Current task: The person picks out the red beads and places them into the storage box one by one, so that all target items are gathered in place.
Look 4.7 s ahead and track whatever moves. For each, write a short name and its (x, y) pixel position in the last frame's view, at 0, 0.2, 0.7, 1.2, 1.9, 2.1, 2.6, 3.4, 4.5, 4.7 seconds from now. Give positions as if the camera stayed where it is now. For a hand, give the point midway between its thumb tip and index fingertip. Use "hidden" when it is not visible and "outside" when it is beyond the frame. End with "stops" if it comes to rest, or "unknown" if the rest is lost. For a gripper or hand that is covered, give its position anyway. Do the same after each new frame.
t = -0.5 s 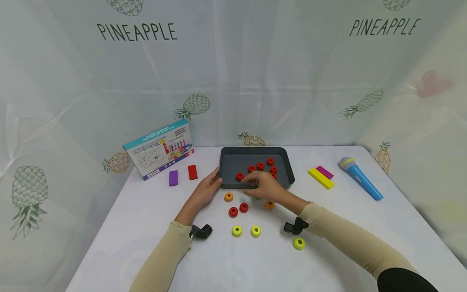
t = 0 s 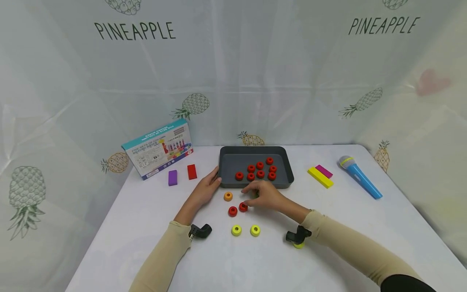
red bead: (243, 208) (243, 208) (243, 207) (244, 206) (242, 202) (242, 201) (241, 195) (242, 175) (238, 165) (237, 165)
right hand: (244, 201) (243, 203) (243, 207) (243, 208) (241, 205) (241, 203) (240, 197) (242, 178) (238, 166) (237, 166)

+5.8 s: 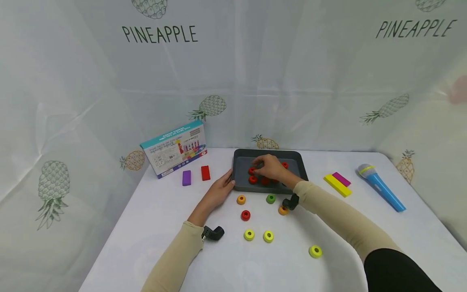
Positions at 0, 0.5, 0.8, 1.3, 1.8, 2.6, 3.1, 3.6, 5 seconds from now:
red bead: (246, 216) (246, 216) (246, 216) (246, 216) (246, 216) (247, 214) (248, 207) (249, 199) (258, 168)
right hand: (254, 169) (254, 170) (250, 180) (246, 205) (246, 215) (246, 218) (247, 210) (248, 203) (259, 170)

